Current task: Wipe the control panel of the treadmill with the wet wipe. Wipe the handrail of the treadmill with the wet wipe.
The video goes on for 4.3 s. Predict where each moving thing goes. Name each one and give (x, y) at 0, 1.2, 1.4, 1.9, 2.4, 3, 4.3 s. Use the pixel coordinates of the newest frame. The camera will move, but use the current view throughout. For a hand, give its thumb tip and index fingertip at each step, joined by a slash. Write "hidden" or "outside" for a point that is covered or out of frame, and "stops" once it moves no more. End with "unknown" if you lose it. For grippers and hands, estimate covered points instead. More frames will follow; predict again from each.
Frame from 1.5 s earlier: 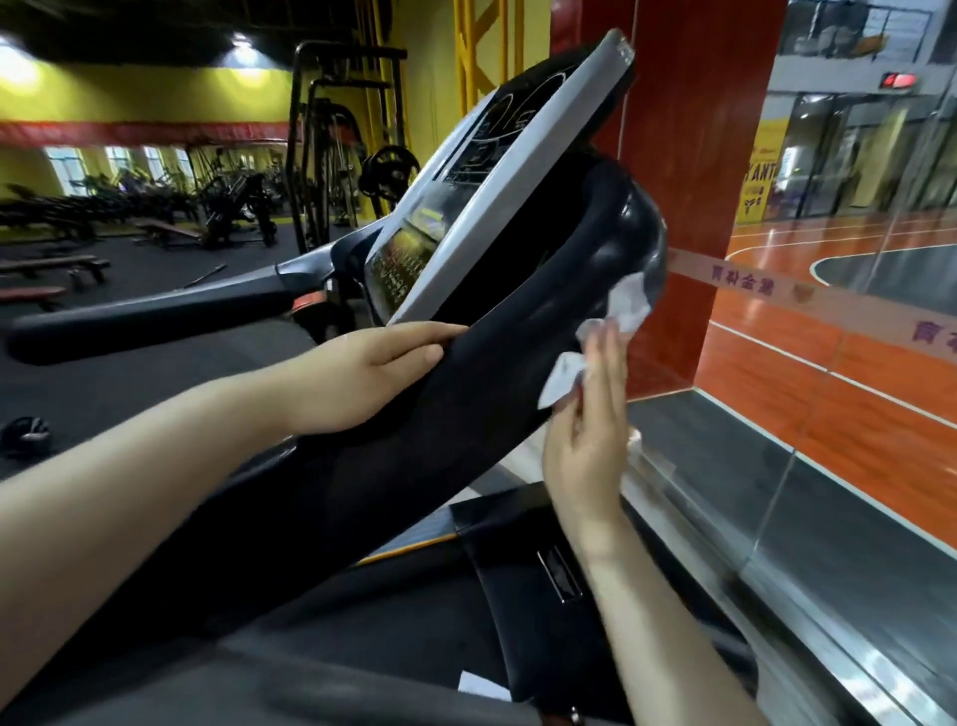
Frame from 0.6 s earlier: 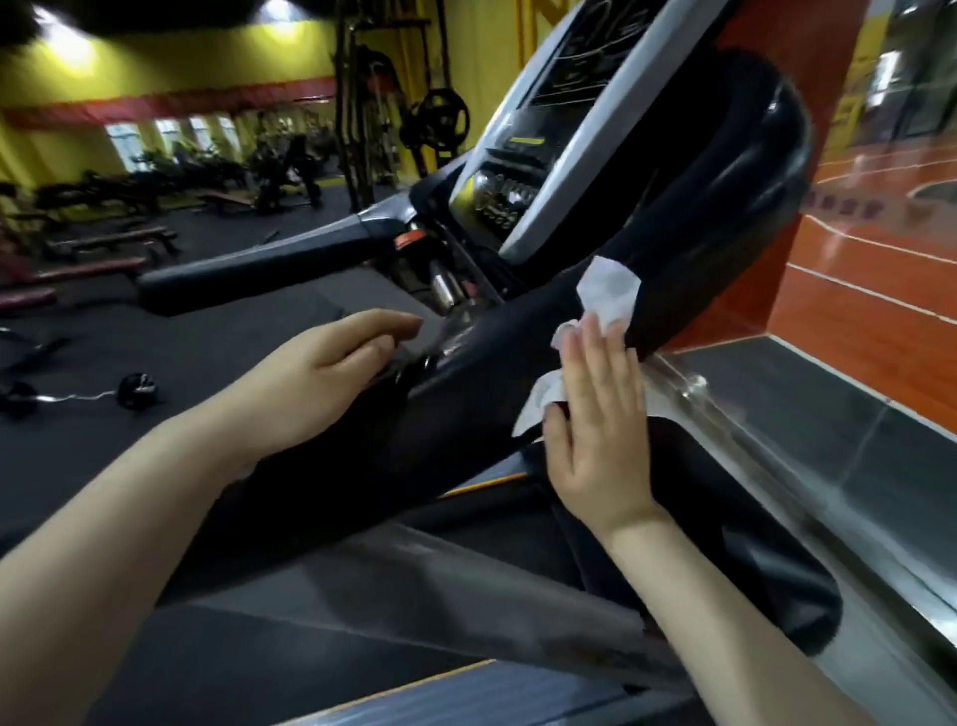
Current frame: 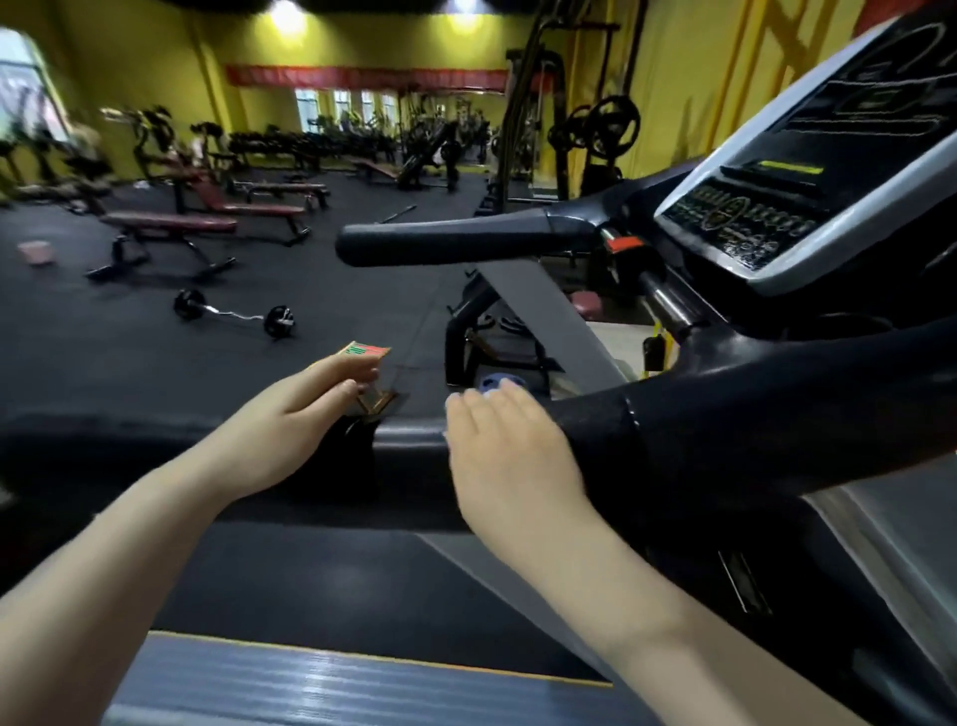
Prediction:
white wet wipe: hidden (434, 416) (178, 422) (33, 418) (31, 422) outside (351, 473)
left hand: (360, 379)/(386, 364) (395, 438)/(414, 417) (156, 411)/(181, 410) outside/(50, 391) outside/(23, 421) outside/(23, 433) (339, 492)/(341, 453)
right hand: (474, 450)/(473, 415) (508, 384)/(537, 420) (361, 417)/(400, 451) (170, 395)/(215, 434) (151, 393)/(210, 433) (159, 392)/(211, 434) (553, 424)/(546, 380)

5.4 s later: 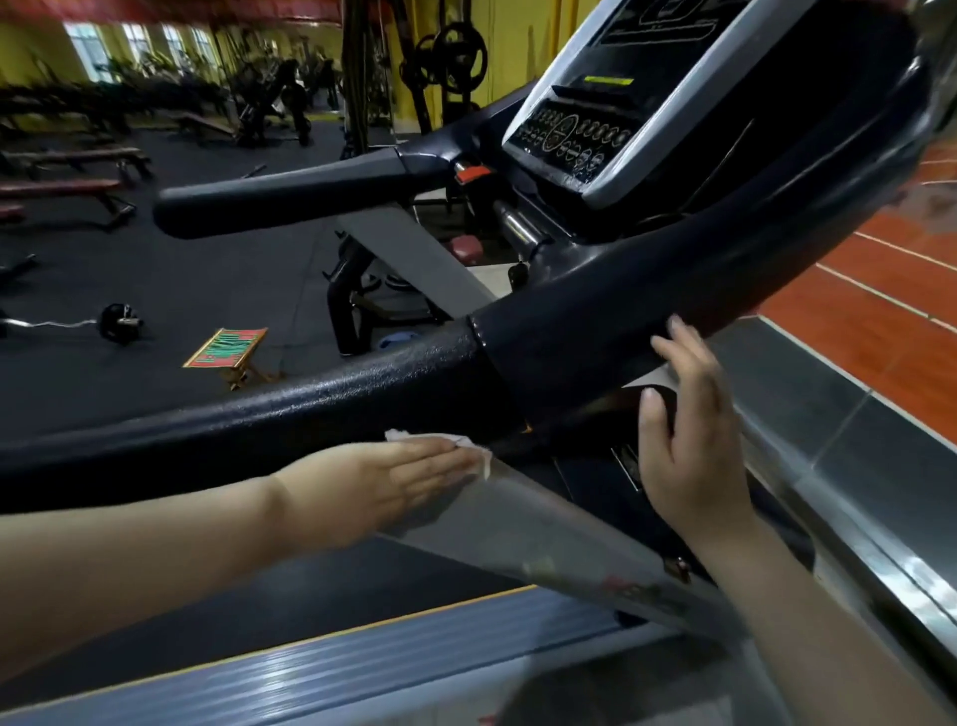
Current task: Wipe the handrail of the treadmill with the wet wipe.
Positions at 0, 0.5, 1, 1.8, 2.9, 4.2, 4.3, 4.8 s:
white wet wipe: (444, 448) (285, 495) (86, 514) (197, 527) (312, 564) (546, 489) (530, 473) (628, 525)
left hand: (394, 494)/(470, 468) (271, 529)/(316, 497) (153, 514)/(71, 483) (173, 515)/(181, 511) (289, 560)/(331, 527) (456, 570)/(501, 551) (497, 552)/(553, 534) (620, 546)/(617, 529)
right hand: (654, 388)/(656, 337) (338, 380)/(341, 367) (186, 388)/(250, 398) outside/(84, 419) (306, 629)/(308, 557) (538, 514)/(537, 500) (531, 515)/(530, 485) (627, 553)/(618, 533)

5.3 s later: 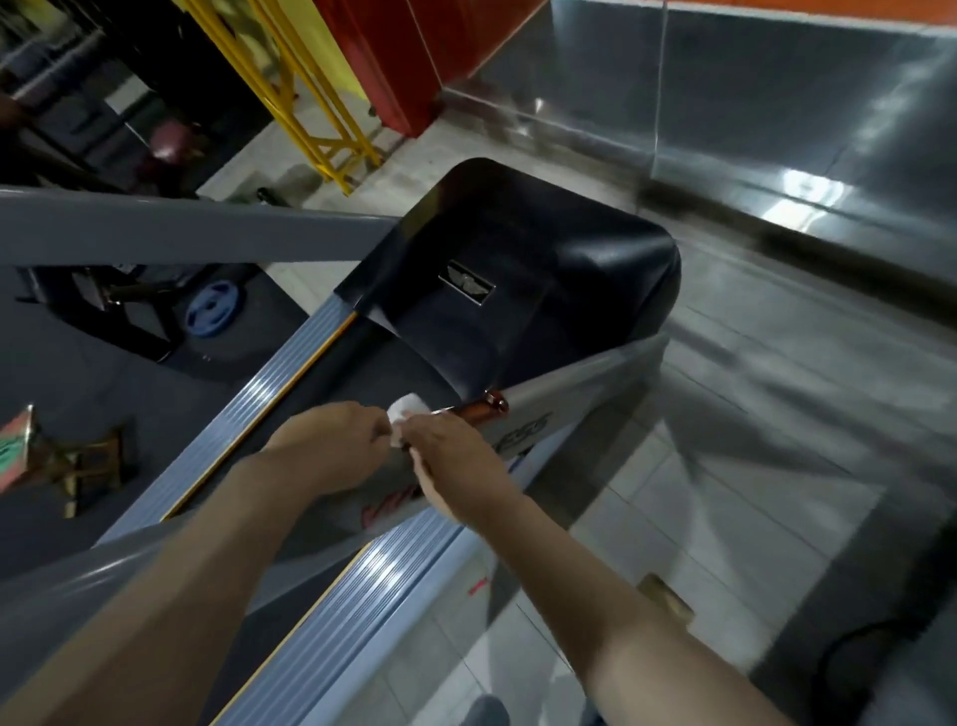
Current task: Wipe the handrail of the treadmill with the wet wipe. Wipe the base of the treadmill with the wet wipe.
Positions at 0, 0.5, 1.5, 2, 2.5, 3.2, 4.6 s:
white wet wipe: (407, 413) (487, 389) (539, 363) (562, 355) (602, 360) (629, 347) (591, 359)
white wet wipe: hidden (450, 397) (441, 420) (523, 357) (574, 360) (578, 336) hidden
left hand: (382, 431)/(386, 436) (436, 426)/(440, 435) (463, 431)/(461, 431) (489, 360)/(505, 347) (565, 358)/(585, 354) (572, 326)/(583, 331) (576, 338)/(594, 338)
right hand: (417, 450)/(399, 434) (508, 396)/(488, 389) (552, 374)/(542, 364) (567, 374)/(562, 363) (591, 366)/(603, 356) (640, 342)/(644, 335) (606, 367)/(601, 358)

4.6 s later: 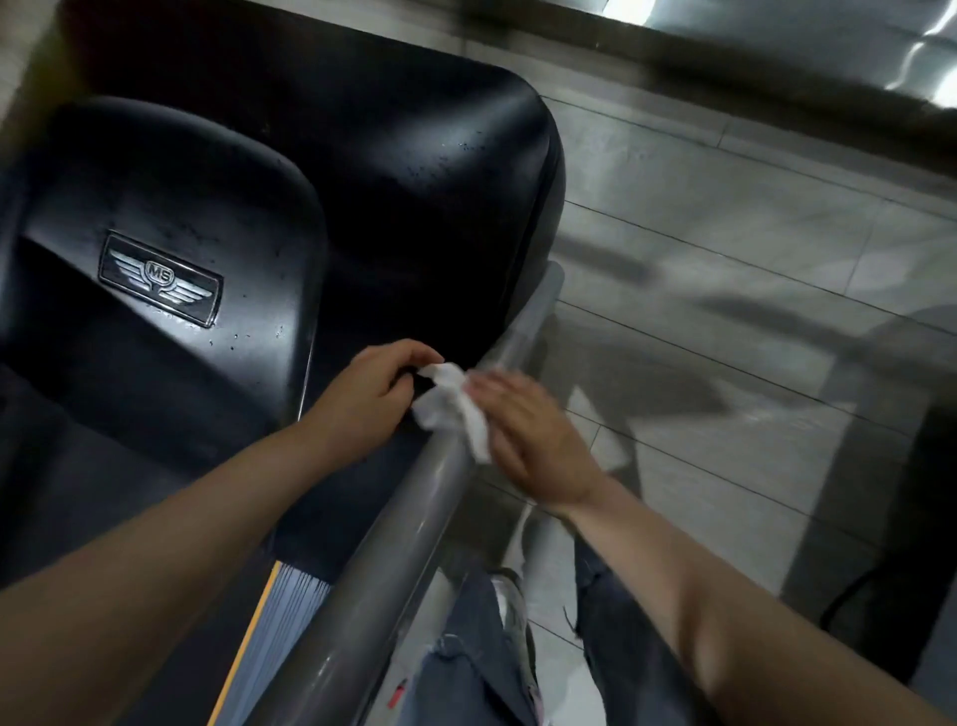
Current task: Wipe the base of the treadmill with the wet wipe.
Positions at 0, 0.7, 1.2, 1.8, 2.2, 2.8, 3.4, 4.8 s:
white wet wipe: (453, 407) (511, 330) (553, 253) (563, 295) (560, 306) (538, 363) (524, 391) (451, 562)
left hand: (408, 374)/(445, 365) (504, 287)/(510, 240) (506, 291)/(522, 254) (506, 288)/(519, 256) (505, 291)/(520, 261) (510, 306)/(526, 279) (441, 421)/(460, 387) (398, 496)/(418, 454)
right hand: (485, 422)/(471, 391) (524, 354)/(518, 319) (547, 272)/(537, 266) (549, 300)/(523, 306) (552, 298)/(523, 311) (516, 372)/(501, 370) (512, 391)/(494, 399) (431, 561)/(440, 524)

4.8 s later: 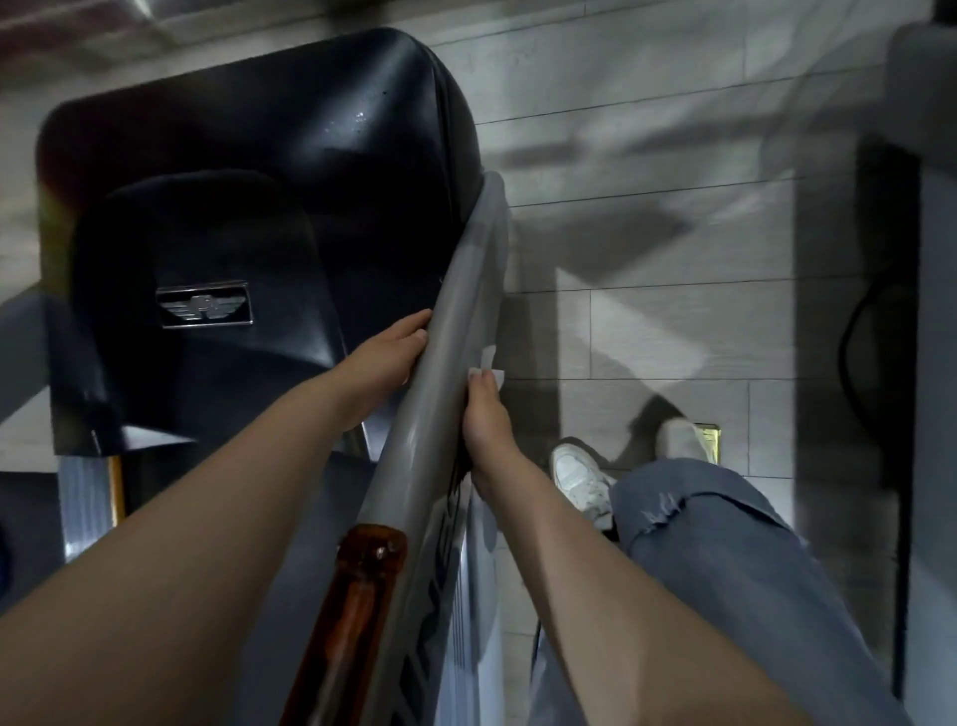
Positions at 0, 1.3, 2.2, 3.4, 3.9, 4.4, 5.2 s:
white wet wipe: (486, 371) (438, 625) outside outside hidden hidden hidden
left hand: (427, 332)/(432, 310) (401, 481)/(412, 462) outside unknown
right hand: (468, 365)/(471, 358) (404, 670)/(440, 573) outside unknown

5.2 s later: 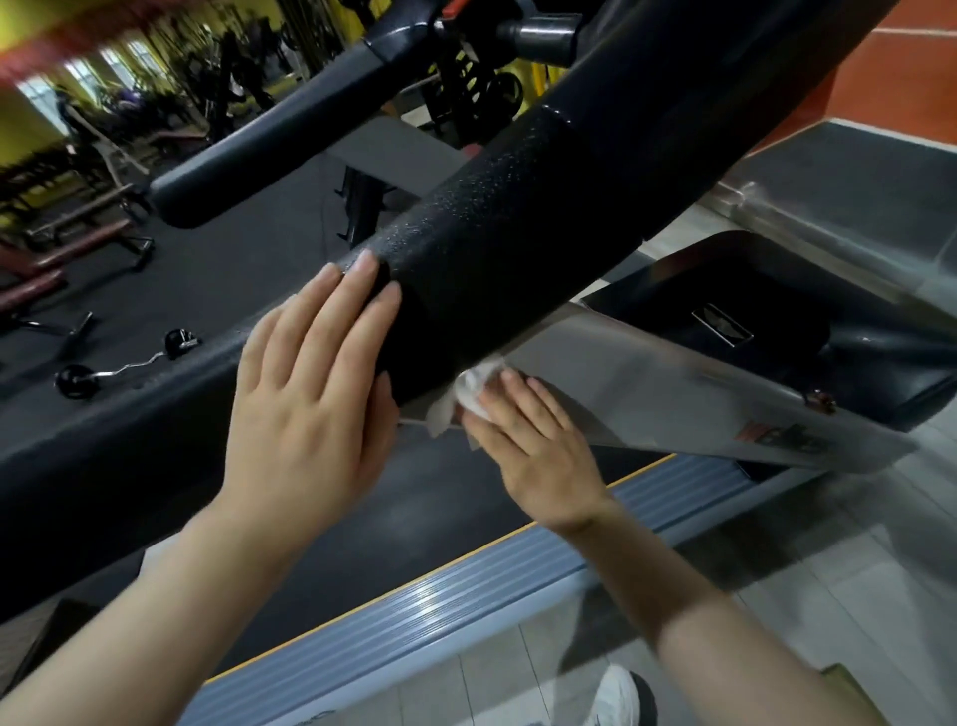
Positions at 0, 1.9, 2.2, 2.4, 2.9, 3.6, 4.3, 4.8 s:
white wet wipe: (470, 392) (576, 439) (639, 442) (681, 449) (732, 461) (769, 456) (831, 464) (843, 469)
left hand: (374, 358)/(382, 281) (468, 487)/(515, 437) (569, 463)/(593, 429) (651, 426)/(655, 396) (765, 398)/(785, 385) (831, 427)/(838, 412) (865, 438)/(876, 421) (887, 442)/(895, 431)
right hand: (504, 422)/(463, 400) (619, 442)/(615, 442) (667, 420)/(638, 405) (734, 416)/(700, 407) (734, 455)/(738, 454) (782, 456)/(782, 463) (839, 463)/(837, 475) (847, 466)/(846, 477)

